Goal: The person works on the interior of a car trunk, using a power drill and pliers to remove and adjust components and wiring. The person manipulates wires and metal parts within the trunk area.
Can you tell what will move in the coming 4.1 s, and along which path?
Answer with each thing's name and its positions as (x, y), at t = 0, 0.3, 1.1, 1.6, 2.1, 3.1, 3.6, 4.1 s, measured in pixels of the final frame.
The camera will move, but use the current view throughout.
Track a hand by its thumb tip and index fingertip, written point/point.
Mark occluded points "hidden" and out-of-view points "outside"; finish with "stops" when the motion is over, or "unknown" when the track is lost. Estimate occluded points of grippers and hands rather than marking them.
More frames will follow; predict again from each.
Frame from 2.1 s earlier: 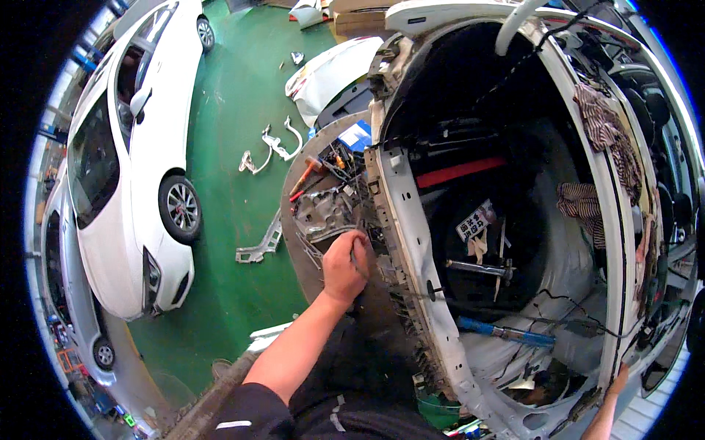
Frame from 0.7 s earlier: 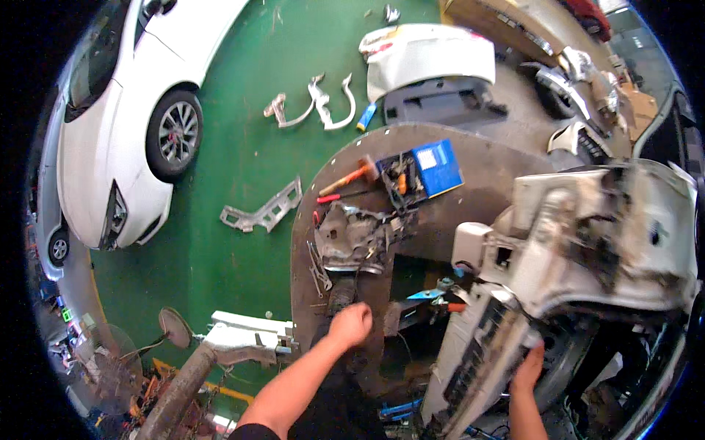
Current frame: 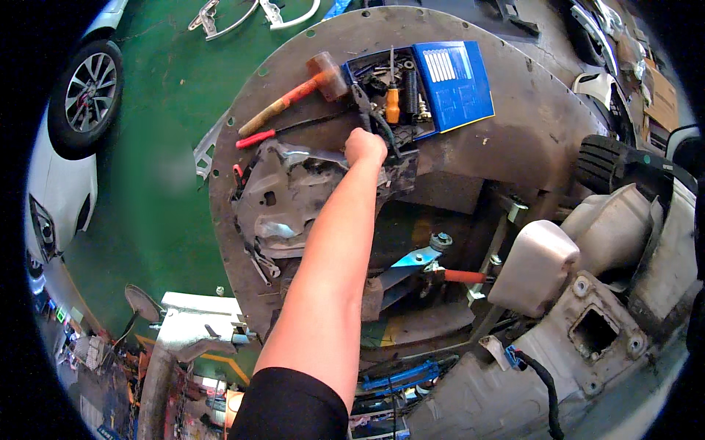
green-handled pliers: (368, 114) (375, 131) hidden hidden hidden hidden hidden hidden
left hand: (378, 138)/(368, 140) (369, 171)/(358, 174) unknown

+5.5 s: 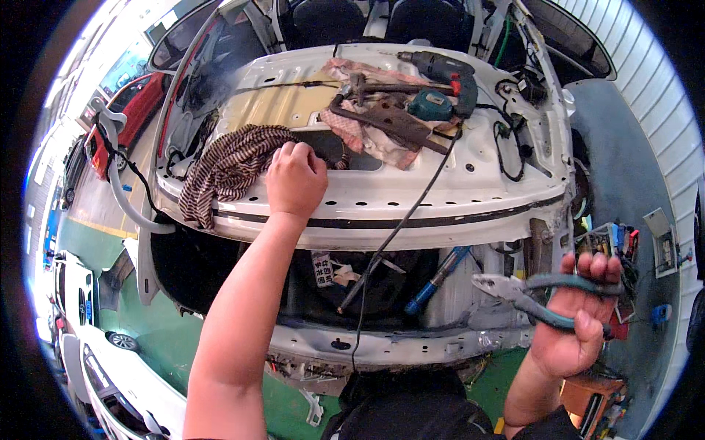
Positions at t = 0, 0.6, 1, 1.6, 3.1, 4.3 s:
green-handled pliers: (534, 296) (506, 405) (512, 416) (577, 318) (553, 236) (558, 234)
left hand: (314, 155)/(309, 157) (396, 260)/(416, 242) (387, 249)/(412, 231) (330, 175)/(331, 164) (307, 177)/(311, 172) (311, 165)/(309, 162)
right hand: (580, 324)/(605, 256) (511, 413)/(528, 381) (519, 412)/(524, 395) (589, 358)/(614, 319) (590, 247)/(604, 198) (593, 215)/(591, 197)

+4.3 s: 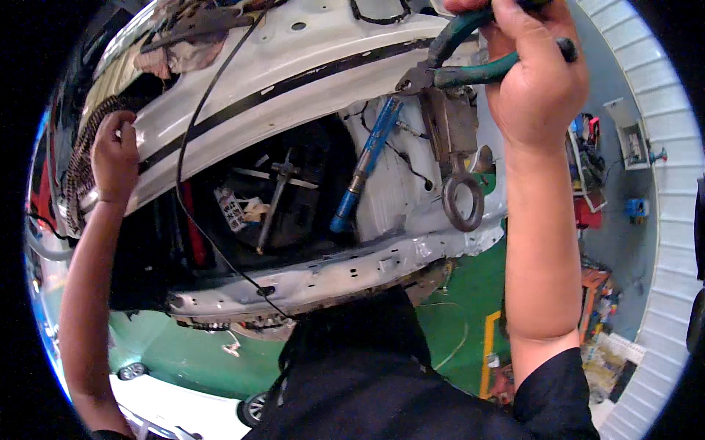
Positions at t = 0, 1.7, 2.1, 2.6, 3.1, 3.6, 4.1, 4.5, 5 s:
green-handled pliers: (454, 57) (353, 57) (368, 54) (389, 67) (484, 100) (417, 260) (401, 227) (397, 234) (371, 210)
left hand: (126, 121)/(130, 117) (133, 116)/(136, 116) (134, 117)/(136, 115) (136, 119)/(137, 118) (127, 135)/(129, 132) (119, 145)/(125, 140) (120, 150)/(126, 142) (192, 115)/(189, 75) (334, 109)/(334, 42)
right hand: (519, 4)/outside outside outside outside (604, 83)/(590, 39) (493, 191)/(471, 152) (438, 191)/(417, 155) (405, 197)/(393, 175) (397, 185)/(388, 164)

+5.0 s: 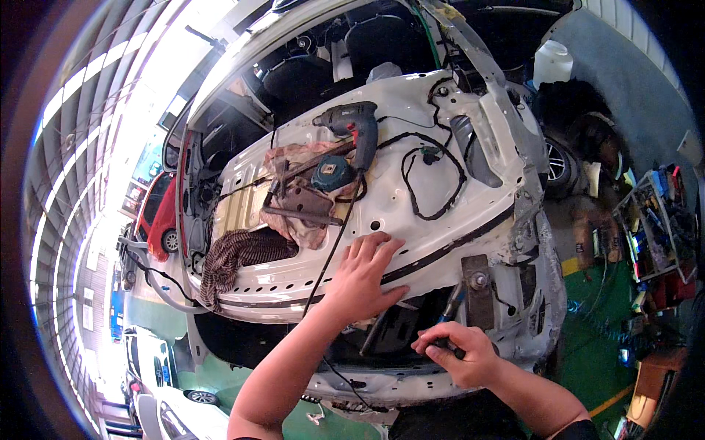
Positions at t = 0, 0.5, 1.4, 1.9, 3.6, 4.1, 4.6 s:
green-handled pliers: (441, 344) (440, 337) (359, 230) (309, 180) (308, 196) stops
left hand: (402, 290)/(399, 240) (359, 289)/(351, 247) (274, 273)/(271, 265) (274, 275)/(271, 267) unknown
right hand: (427, 352)/(424, 339) (428, 344)/(423, 335) (434, 120)/(419, 144) (332, 163)/(342, 162) (491, 70)/(508, 78) (486, 71)/(507, 78) (477, 75)/(502, 84)

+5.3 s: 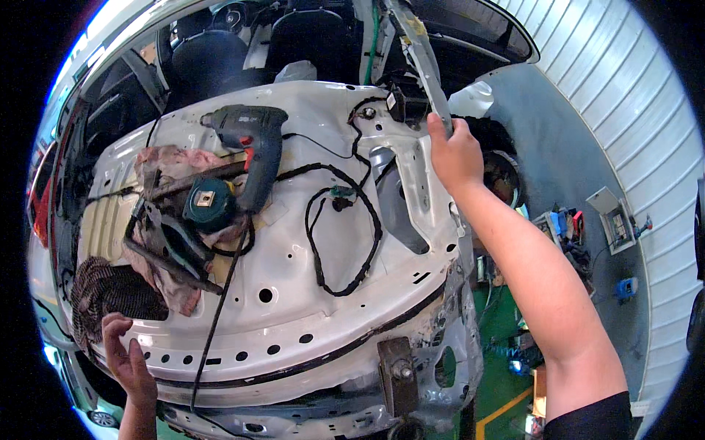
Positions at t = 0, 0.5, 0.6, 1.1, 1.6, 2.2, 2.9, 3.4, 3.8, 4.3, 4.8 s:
left hand: (140, 344)/(132, 327) (255, 320)/(261, 309) (257, 326)/(261, 313) (268, 360)/(273, 342) (274, 341)/(281, 337) (260, 353)/(268, 343) (273, 349)/(276, 341) (281, 357)/(281, 344) (278, 358)/(280, 346) (276, 357)/(280, 347) (267, 335)/(271, 329)
right hand: (431, 116)/(449, 127) (441, 125)/(468, 124) (442, 124)/(468, 124) (448, 130)/(473, 125) (438, 140)/(453, 131) (445, 144)/(457, 130) (456, 128)/(471, 119) (457, 127)/(471, 115) (458, 130)/(470, 117) stops

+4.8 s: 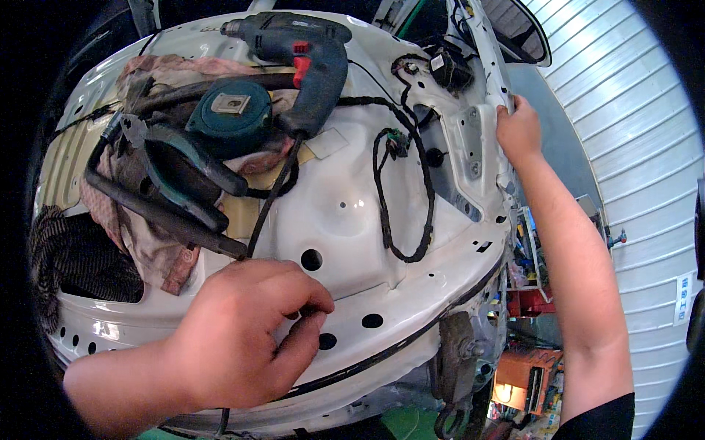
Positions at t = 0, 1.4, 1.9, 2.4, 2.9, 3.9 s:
left hand: (309, 323)/(318, 314) (309, 299)/(311, 287) (308, 300)/(310, 288) (300, 295)/(301, 289) (295, 313)/(303, 305) (424, 403)/(424, 334)
right hand: (501, 105)/(509, 98) (503, 102)/(512, 95) (503, 103)/(514, 95) (498, 105)/(507, 96) (499, 102)/(509, 95) (509, 79)/(517, 78)

